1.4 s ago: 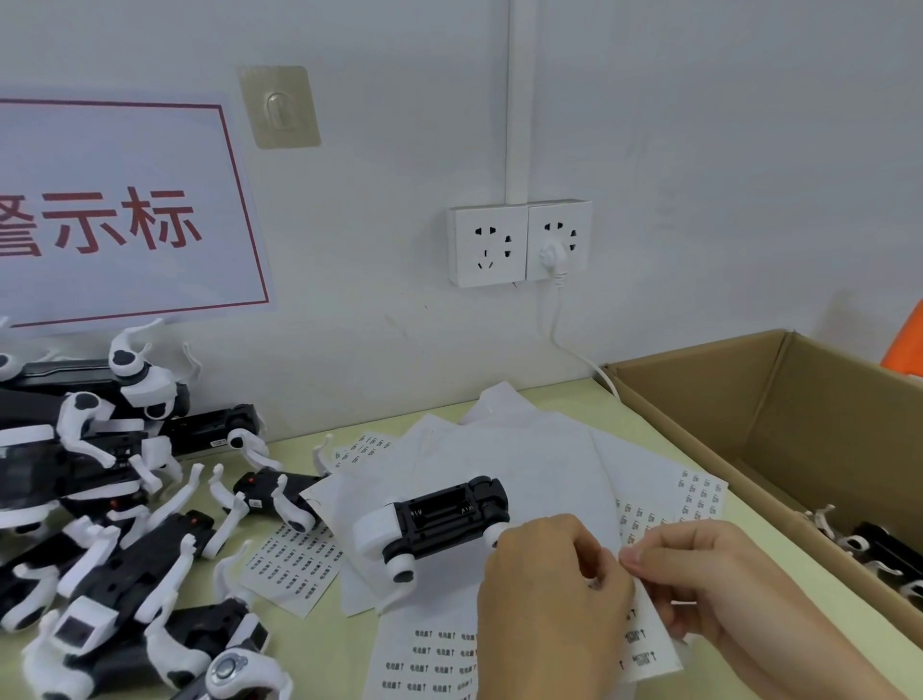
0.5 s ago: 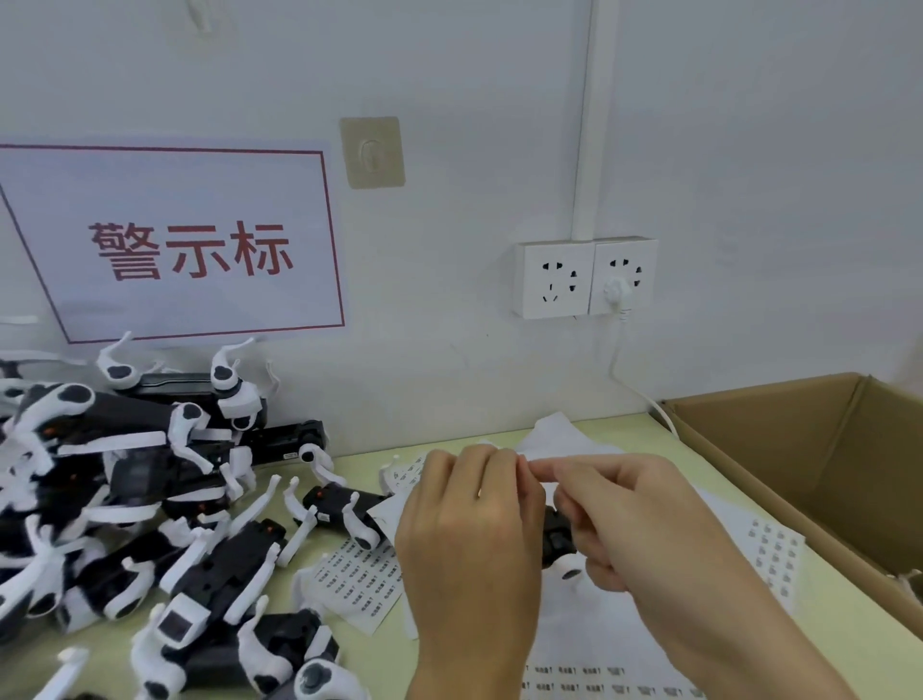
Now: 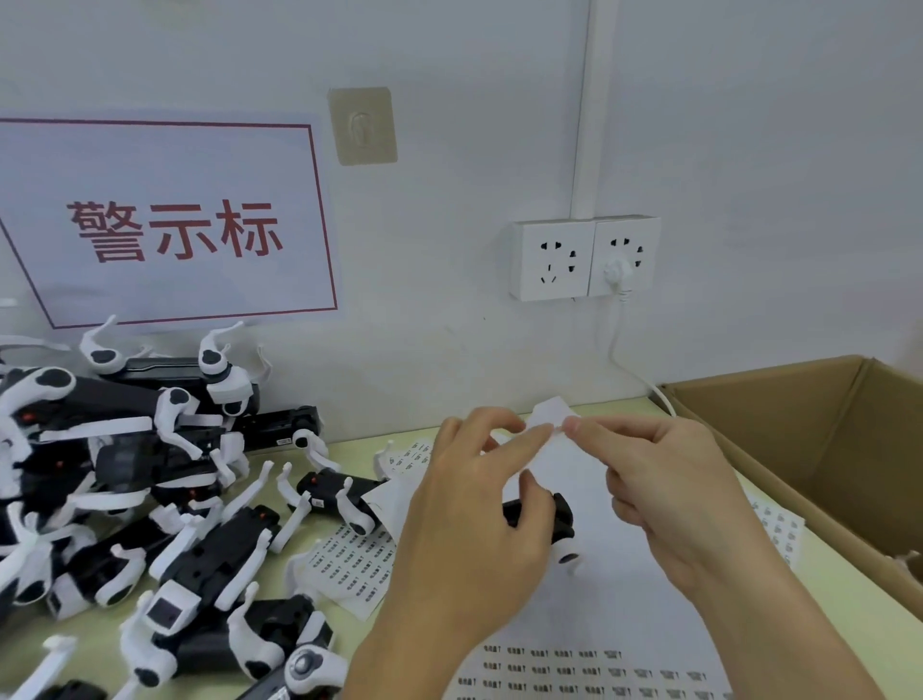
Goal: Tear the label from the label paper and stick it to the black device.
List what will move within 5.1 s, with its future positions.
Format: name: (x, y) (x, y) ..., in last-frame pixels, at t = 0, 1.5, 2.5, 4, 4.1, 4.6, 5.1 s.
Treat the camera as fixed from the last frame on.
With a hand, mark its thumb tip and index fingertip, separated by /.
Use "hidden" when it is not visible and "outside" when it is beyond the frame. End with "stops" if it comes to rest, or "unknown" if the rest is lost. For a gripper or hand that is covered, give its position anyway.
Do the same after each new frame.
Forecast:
black and white robot dog: (508, 528) (503, 449) (488, 440) (461, 418) (456, 416) (469, 418) (476, 423)
small white label: (558, 429) (556, 420) (536, 408) (504, 386) (500, 384) (514, 389) (509, 392)
left hand: (534, 466)/(561, 413) (568, 448)/(547, 431) (548, 421)/(529, 417) (510, 402)/(503, 394) (511, 392)/(501, 394) (531, 413)/(540, 385) (506, 399)/(534, 407)
right hand: (565, 422)/(560, 432) (536, 413)/(559, 430) (539, 406)/(537, 412) (539, 366)/(504, 407) (518, 363)/(493, 420) (528, 415)/(490, 400) (536, 400)/(504, 419)

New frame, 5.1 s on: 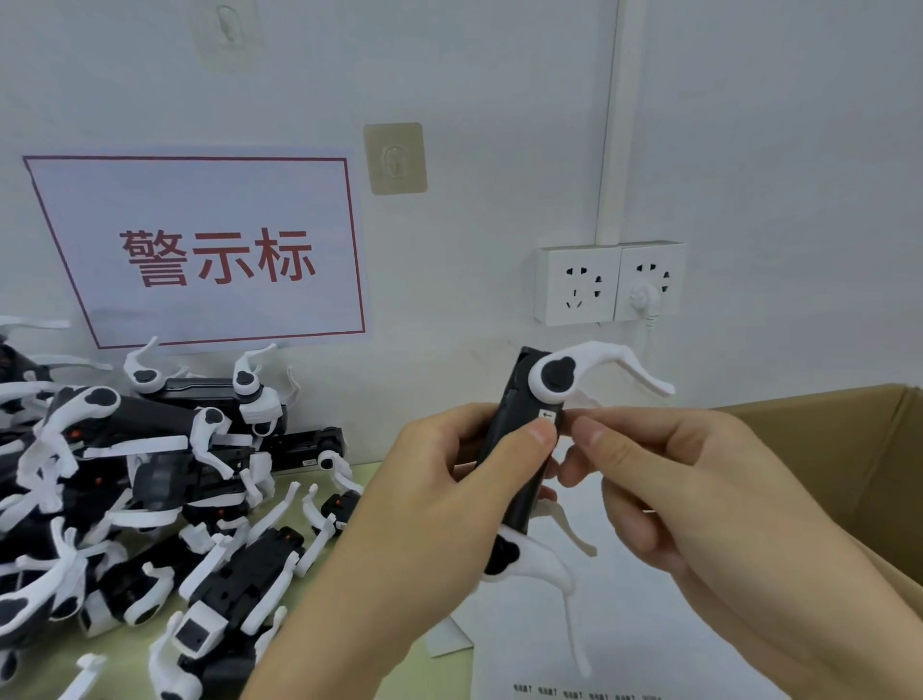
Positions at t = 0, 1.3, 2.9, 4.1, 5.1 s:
black and white robot dog: (516, 450) (548, 459) hidden hidden hidden
black and white robot dog: (343, 509) (343, 509) (343, 509) (395, 414) (412, 456)
small white label: (547, 419) (582, 464) hidden hidden hidden
left hand: (544, 426)/(570, 434) (479, 453)/(490, 442) (262, 409)/(293, 388) (413, 411)/(427, 406) (416, 475)/(479, 417)
right hand: (572, 427)/(541, 446) (638, 425)/(583, 445) (663, 462)/(650, 439) (430, 467)/(400, 456) (512, 442)/(469, 352)

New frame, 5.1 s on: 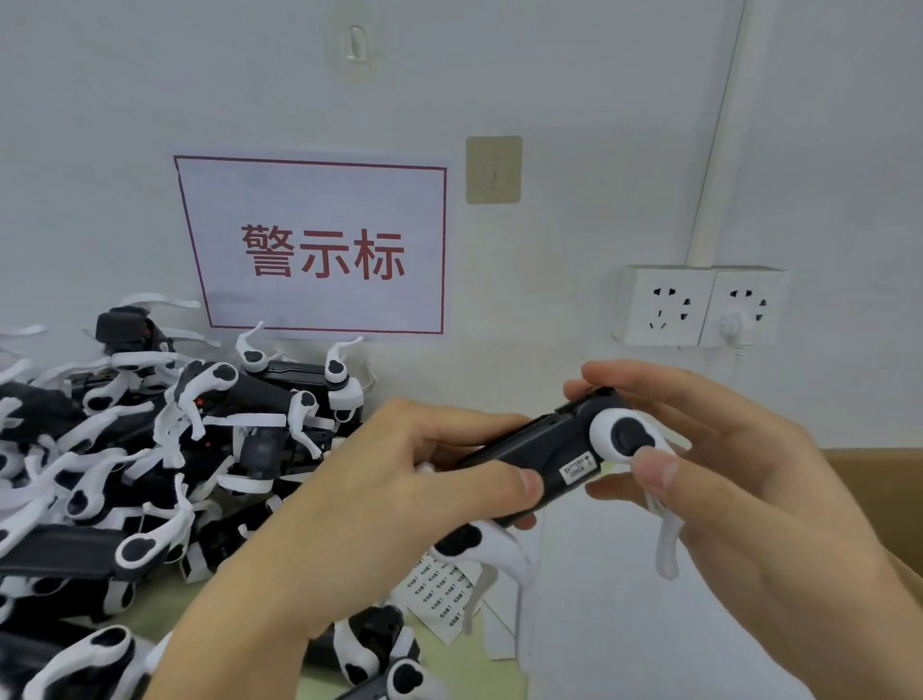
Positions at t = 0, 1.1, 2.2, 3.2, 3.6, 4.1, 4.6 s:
black and white robot dog: (531, 465) (532, 431) (671, 554) hidden hidden hidden hidden
black and white robot dog: (381, 688) hidden hidden outside (509, 556) (577, 499) outside
left hand: (545, 485)/(598, 436) (561, 418)/(528, 428) (591, 419)/(559, 417) (378, 422)/(408, 423) (501, 502)/(500, 485) (577, 522)/(554, 446) (594, 453)/(573, 414)
right hand: (649, 467)/(586, 370) (609, 461)/(598, 389) (721, 580)/(697, 606) outside/(369, 653) (540, 569)/(546, 518) (615, 539)/(603, 490) outside

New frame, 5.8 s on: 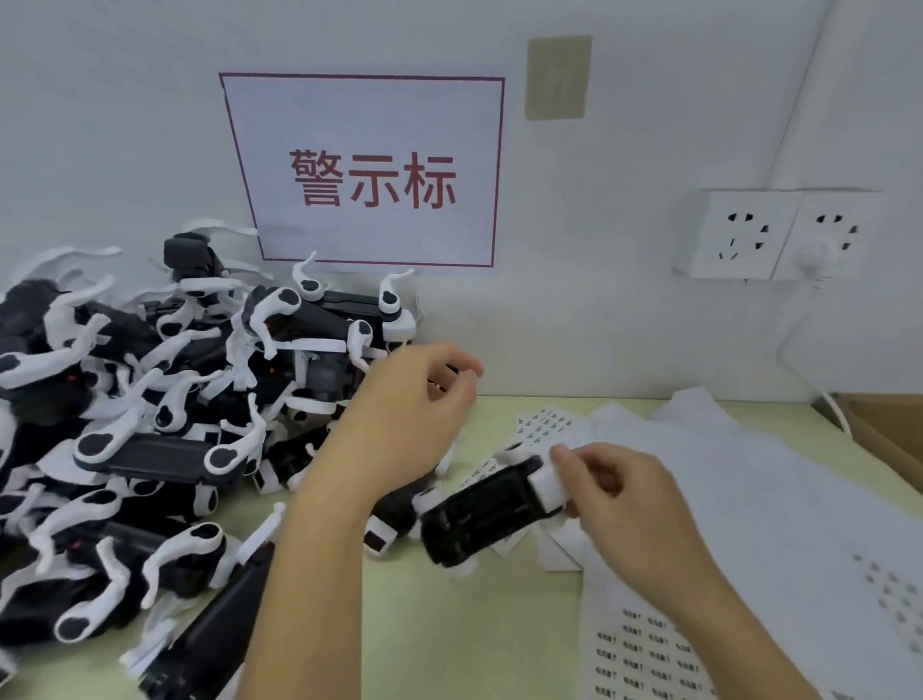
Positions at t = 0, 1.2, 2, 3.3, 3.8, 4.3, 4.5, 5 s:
black and white robot dog: (490, 509) (700, 353) (540, 444) (607, 463) stops
white label sheet: (714, 570) (714, 570) (714, 570) (747, 447) (763, 442) (781, 456) (787, 460) (788, 468)
left hand: (468, 369)/(490, 377) (615, 373)/(630, 415) (546, 449)/(539, 403) (836, 472)/(790, 408) (812, 424)/(805, 428) (778, 413)/(802, 435) (774, 405)/(795, 436) (760, 408)/(780, 429)
right hand: (552, 447)/(548, 488) (709, 387)/(706, 355) (792, 483)/(785, 475) (796, 430)/(750, 434) (794, 424)/(767, 440) (780, 424)/(764, 444) stops

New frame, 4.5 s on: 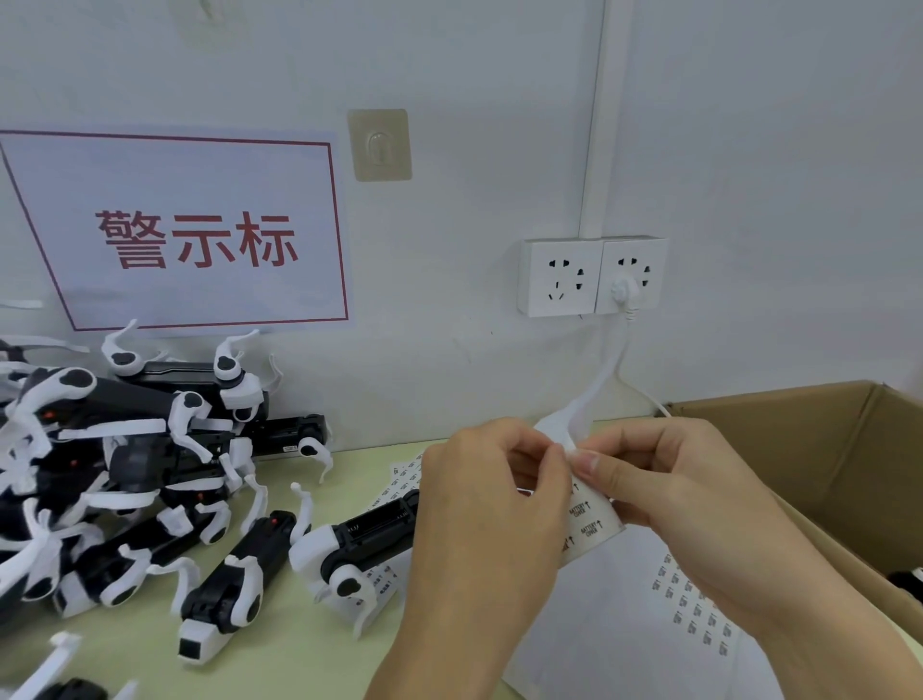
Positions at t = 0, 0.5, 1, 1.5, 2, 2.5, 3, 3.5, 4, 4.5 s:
black and white robot dog: (369, 537) (369, 537) (369, 537) (369, 537) (369, 537) (369, 537) (376, 525) (446, 444) (434, 431) (422, 419)
white label sheet: (560, 494) (553, 504) (546, 514) (471, 558) stops
small white label: hidden hidden (548, 484) (531, 453) (514, 422) (577, 414) (538, 425) (487, 428) (491, 419) (483, 409)
left hand: (561, 440)/(575, 467) (551, 443)/(565, 462) (536, 449)/(558, 450) (502, 420)/(519, 445) (508, 445)/(517, 464) (536, 458)/(601, 395) (396, 537)/(391, 506) (483, 453)/(479, 452) (504, 430)/(514, 366) (512, 408)/(522, 369)
right hand: (567, 456)/(555, 475) (569, 456)/(558, 474) (576, 466)/(567, 486) (634, 443)/(620, 480) (542, 422)/(498, 424) (574, 413)/(568, 407) (540, 425)/(531, 424) (493, 405)/(487, 405) (487, 399)/(488, 377) (487, 390)/(485, 359)

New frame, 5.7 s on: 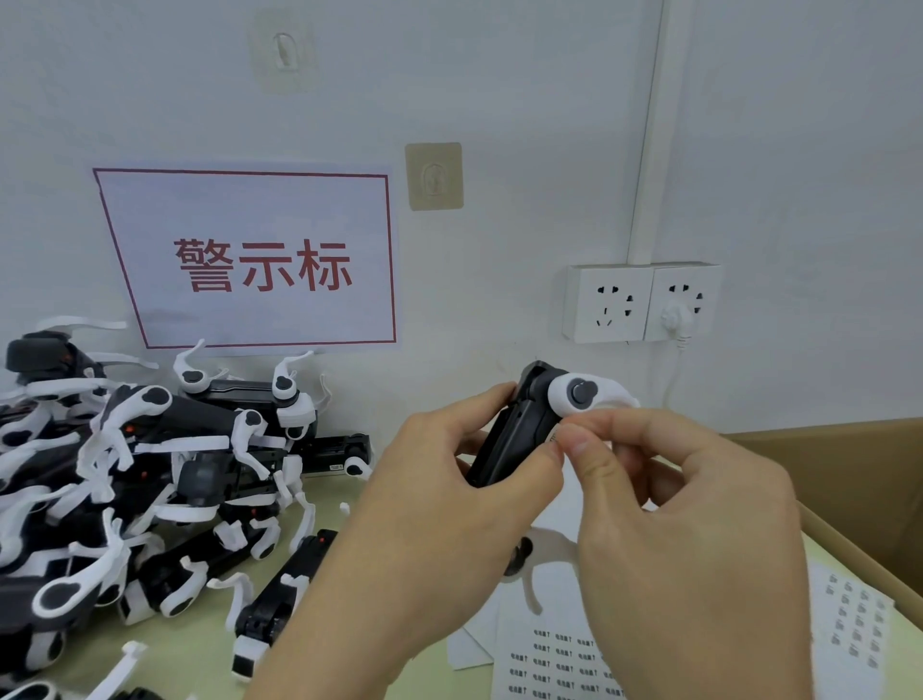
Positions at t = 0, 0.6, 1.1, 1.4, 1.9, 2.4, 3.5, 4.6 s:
black and white robot dog: (515, 450) (503, 444) (474, 435) (471, 434) (465, 438) (464, 440) (537, 416) hidden
small white label: (552, 436) (546, 432) (500, 412) (505, 416) (513, 423) (500, 425) (573, 438) hidden
left hand: (572, 428)/(586, 385) (553, 433)/(585, 377) (506, 449)/(544, 381) (508, 452)/(548, 387) (516, 464)/(537, 379) (503, 465)/(516, 371) (510, 411)/(475, 384) unknown
right hand: (551, 438)/(549, 454) (550, 427)/(568, 463) (585, 469)/(489, 406) (588, 474)/(481, 406) (607, 483)/(499, 433) (613, 463)/(535, 447) (636, 457)/(598, 383) unknown

